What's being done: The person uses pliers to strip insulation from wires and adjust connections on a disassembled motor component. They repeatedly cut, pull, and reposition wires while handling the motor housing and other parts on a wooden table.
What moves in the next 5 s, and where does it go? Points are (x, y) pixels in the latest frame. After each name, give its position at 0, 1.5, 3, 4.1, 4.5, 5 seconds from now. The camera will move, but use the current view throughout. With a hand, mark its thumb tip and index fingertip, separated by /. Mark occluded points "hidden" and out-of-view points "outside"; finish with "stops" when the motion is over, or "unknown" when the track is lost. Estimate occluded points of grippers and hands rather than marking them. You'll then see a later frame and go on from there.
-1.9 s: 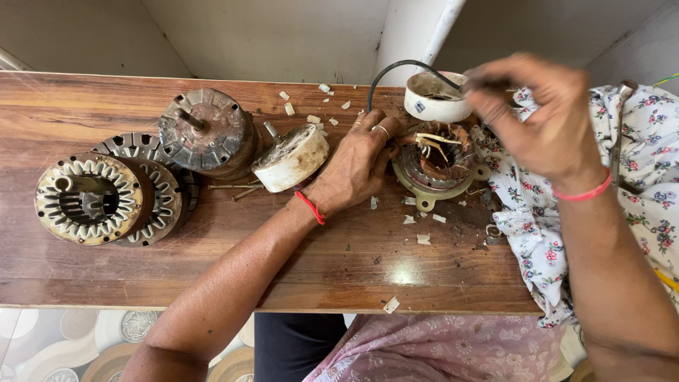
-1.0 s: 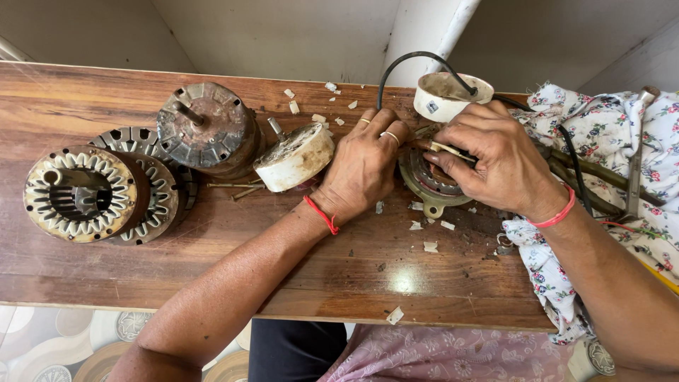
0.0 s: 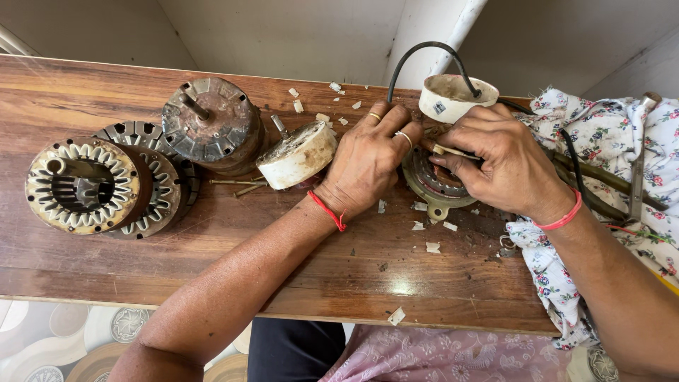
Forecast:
metal pliers with olive handles: (586, 180) (586, 180) (586, 180) (586, 180) (586, 180) (561, 153)
copper-wound stator in olive housing: (441, 178) (448, 182) (455, 179) (456, 176) (461, 170) (460, 166)
black power cable: (424, 45) (433, 50) (428, 48) (433, 42) stops
left hand: (392, 150)/(414, 130) (419, 137)/(411, 153) (403, 126)/(410, 140) stops
right hand: (440, 164)/(440, 151) (438, 159)/(450, 145) (454, 169)/(453, 132) (455, 172)/(455, 120) (617, 183)/(624, 167) (555, 182)/(555, 141)

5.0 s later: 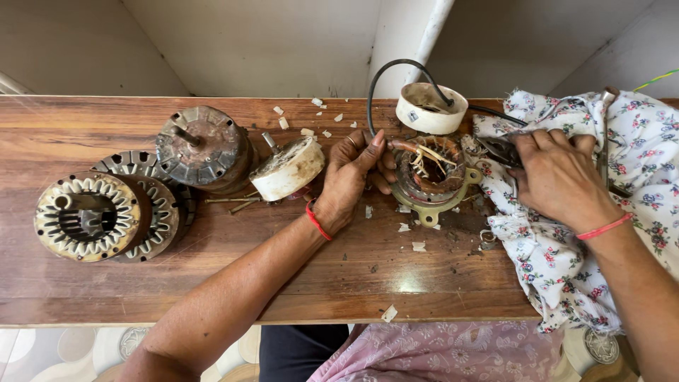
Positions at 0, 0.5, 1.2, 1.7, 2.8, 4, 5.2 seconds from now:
metal pliers with olive handles: (515, 155) (586, 149) (639, 158) (629, 142) (404, 240) (405, 238) (400, 221)
black power cable: (399, 62) (402, 71) (409, 65) (410, 70) (411, 65) (409, 67) (408, 70)
white floral cloth: (584, 223) (559, 205) (567, 211) stops
left hand: (378, 137)/(384, 151) (382, 143)/(390, 148) (382, 140)/(388, 151) (387, 144)/(391, 155) (389, 141)/(388, 155) (392, 142)/(388, 154) (393, 146)/(391, 157)
right hand: (525, 179)/(521, 141) (585, 150)/(603, 127) (676, 123)/(641, 114) (663, 119)/(614, 107) (404, 280)/(398, 253) (402, 293)/(391, 232) (388, 264)/(391, 249)

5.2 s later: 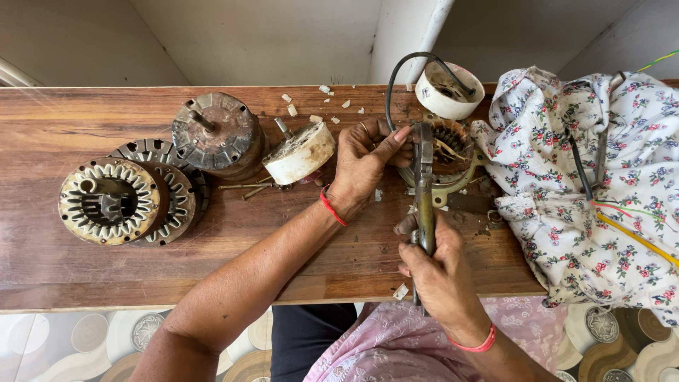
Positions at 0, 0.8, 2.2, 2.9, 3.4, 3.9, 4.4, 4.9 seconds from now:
metal pliers with olive handles: (423, 202) (436, 210) (431, 212) (422, 208) stops
black power cable: (418, 54) (424, 47) (438, 51) (442, 47) (438, 46) (444, 50) (452, 53) (454, 55)
left hand: (403, 131)/(401, 143) (405, 131)/(403, 137) (407, 133)/(402, 141) (407, 131)/(403, 137) (402, 127)/(404, 124) (405, 129)/(395, 137) (406, 133)/(401, 130) (406, 132)/(403, 132)
right hand: (401, 248)/(404, 233) (453, 260)/(420, 222) (421, 261)/(421, 246) (412, 256)/(400, 216) (409, 256)/(402, 229) (418, 259)/(402, 226) (429, 253)/(408, 233) (422, 256)/(411, 239)

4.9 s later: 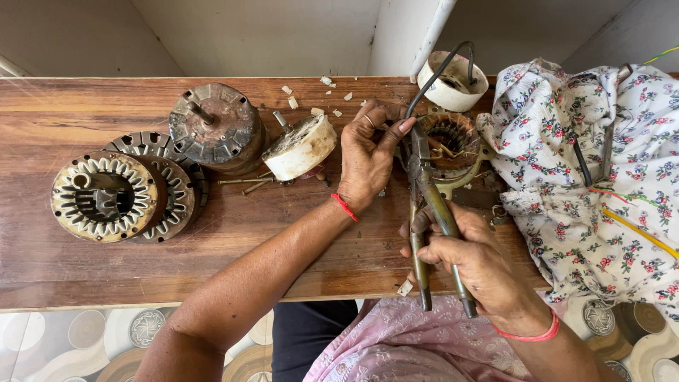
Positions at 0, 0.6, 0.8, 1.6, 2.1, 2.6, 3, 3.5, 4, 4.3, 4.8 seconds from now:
metal pliers with olive handles: (429, 202) (428, 202) (427, 203) (431, 200) (427, 204) (425, 203) (425, 202) (425, 205) (426, 205) (433, 205) (595, 167)
copper-wound stator in olive housing: (452, 147) (452, 147) (452, 148) (451, 147) (452, 147) (451, 146) (451, 147) (452, 147) (451, 148) (450, 146) (434, 152)
black power cable: (462, 45) (465, 45) (465, 44) (467, 46) (470, 48) (467, 48) (467, 47) (471, 55) (468, 46) (468, 42) (446, 34)
left hand: (410, 125)/(407, 124) (413, 125)/(409, 124) (413, 125)/(408, 122) (412, 125)/(409, 125) (412, 126)/(409, 121) (424, 128)/(417, 121) (435, 138)/(410, 147) (432, 138)/(405, 145) (421, 117)/(415, 120) (419, 118)/(410, 120) (408, 104)/(403, 110)
right hand: (427, 251)/(415, 234) (406, 238)/(409, 232) (414, 239)/(419, 214) (420, 233)/(415, 238) (417, 234)/(417, 237) (413, 245)/(411, 236) (412, 247)/(411, 237) (412, 253)/(417, 243) (425, 256)/(415, 217) (435, 251)/(421, 225) (575, 232)/(572, 195)

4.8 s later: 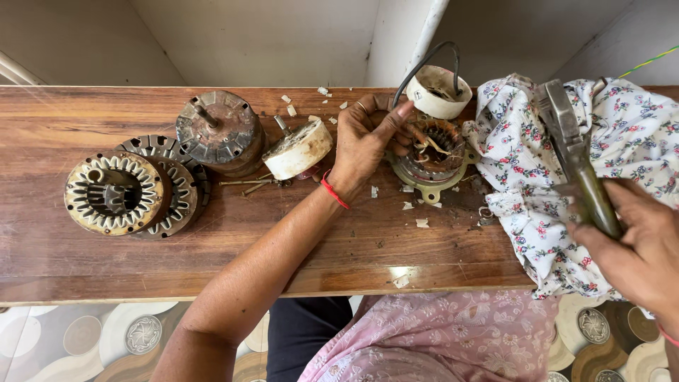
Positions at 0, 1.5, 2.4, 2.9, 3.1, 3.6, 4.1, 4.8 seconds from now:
metal pliers with olive handles: (581, 170) hidden hidden hidden hidden (561, 188) stops
black power cable: (441, 46) (446, 38) (442, 40) (446, 42) (450, 46) (469, 48) (460, 43) (457, 44)
left hand: (406, 109)/(401, 116) (409, 116)/(410, 113) (408, 117)/(411, 112) (411, 117)/(416, 103) (412, 119)/(417, 104) (424, 124)/(413, 122) (418, 119)/(410, 122) (406, 121)/(407, 129)
right hand: (565, 234)/(562, 199) (464, 149)/(467, 130) (435, 145)/(439, 127) (425, 148)/(427, 138) (424, 153)/(431, 146) (424, 151)/(430, 144) (428, 149)/(433, 139) (522, 140)/(525, 129)

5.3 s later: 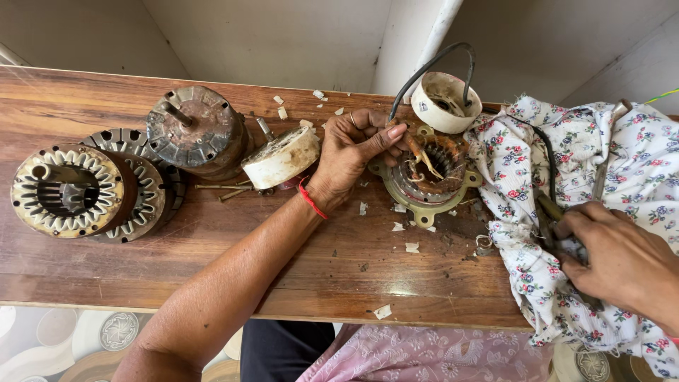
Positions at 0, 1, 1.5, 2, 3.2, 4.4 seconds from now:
metal pliers with olive handles: (554, 225) (528, 146) (508, 168) (498, 168) (496, 167) (478, 182)
black power cable: (454, 46) (452, 49) (451, 52) (449, 50) (451, 51) (440, 56)
left hand: (396, 129)/(397, 133) (399, 134)/(397, 137) (403, 135)/(388, 148) (403, 134)/(390, 147) (395, 125)/(390, 135) (402, 127)/(391, 141)
right hand: (567, 260)/(565, 229) (594, 198)/(577, 141) (568, 228)/(541, 163) (553, 231)/(536, 164) (572, 210)/(552, 147) (545, 217)/(575, 199)

